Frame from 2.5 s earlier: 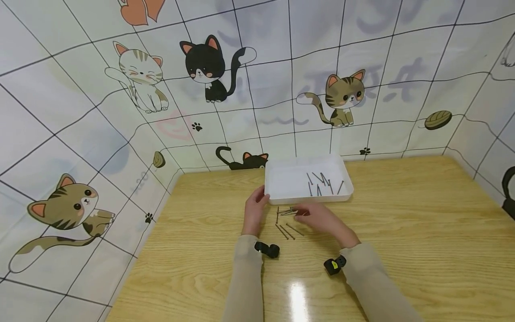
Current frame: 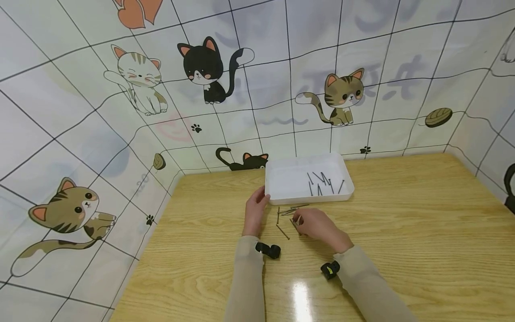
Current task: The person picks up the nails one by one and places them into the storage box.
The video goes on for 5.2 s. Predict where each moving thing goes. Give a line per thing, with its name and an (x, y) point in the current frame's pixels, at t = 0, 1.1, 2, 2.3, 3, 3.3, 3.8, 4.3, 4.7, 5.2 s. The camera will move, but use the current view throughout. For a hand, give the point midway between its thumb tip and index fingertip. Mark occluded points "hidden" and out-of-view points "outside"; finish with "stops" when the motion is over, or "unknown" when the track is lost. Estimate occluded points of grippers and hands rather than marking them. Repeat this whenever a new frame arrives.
thin dark metal nail: hidden hidden (301, 207) (302, 202) (306, 186) (302, 180) stops
right hand: (299, 225) (299, 219) (300, 206) (303, 201) (308, 185) (305, 180) (303, 176) (304, 175) (308, 174) (309, 178)

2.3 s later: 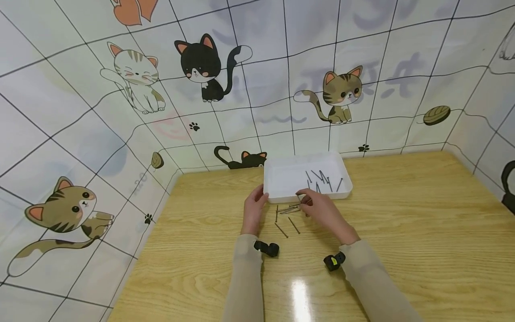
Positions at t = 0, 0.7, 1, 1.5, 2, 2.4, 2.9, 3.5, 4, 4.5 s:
thin dark metal nail: (300, 200) (304, 184) (301, 179) (300, 177) (300, 176) (303, 175) (302, 175) (303, 177) stops
right hand: (302, 200) (307, 184) (303, 178) (302, 175) (303, 173) (306, 173) (307, 176) (308, 178) (310, 171) (313, 164)

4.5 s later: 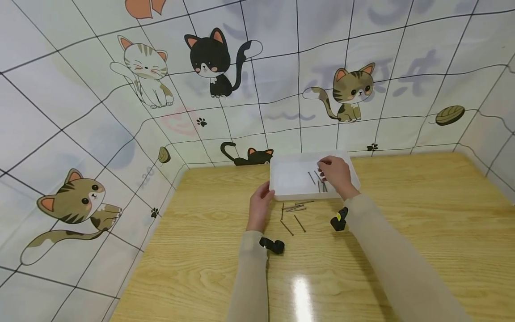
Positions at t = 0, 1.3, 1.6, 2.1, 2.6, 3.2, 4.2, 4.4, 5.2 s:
right hand: (321, 163) (312, 188) (308, 193) (303, 204) (300, 217) (300, 224) (308, 227) (310, 228) (306, 218)

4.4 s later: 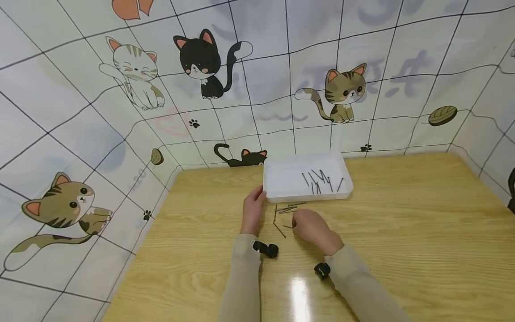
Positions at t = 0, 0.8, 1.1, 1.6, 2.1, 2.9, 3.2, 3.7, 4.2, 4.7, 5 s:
thin dark metal nail: (289, 227) (295, 221) (295, 219) (291, 214) (302, 199) (309, 176) (307, 178) (305, 183) (304, 187) stops
right hand: (302, 230) (298, 219) (297, 218) (294, 213) (304, 198) (312, 174) (309, 177) (308, 181) (310, 188) stops

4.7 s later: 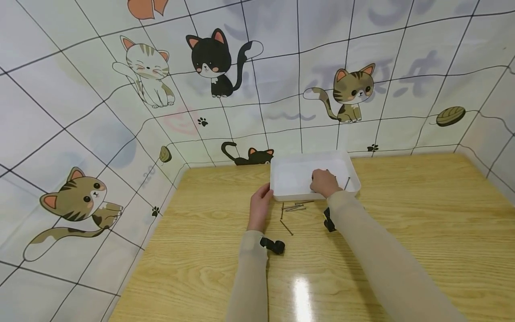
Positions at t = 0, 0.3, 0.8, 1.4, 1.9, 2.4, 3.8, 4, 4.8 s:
right hand: (318, 185) (318, 184) (318, 179) (321, 171) (319, 174) (315, 182) (304, 205) (303, 206) (305, 212)

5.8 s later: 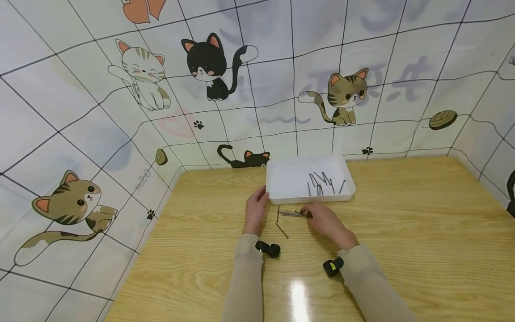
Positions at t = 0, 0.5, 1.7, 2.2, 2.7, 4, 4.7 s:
thin dark metal nail: (302, 213) (301, 217) (300, 215) (306, 212) (306, 214) (305, 200) (304, 169)
right hand: (308, 216) (308, 220) (310, 220) (310, 210) (308, 214) (306, 199) (307, 167)

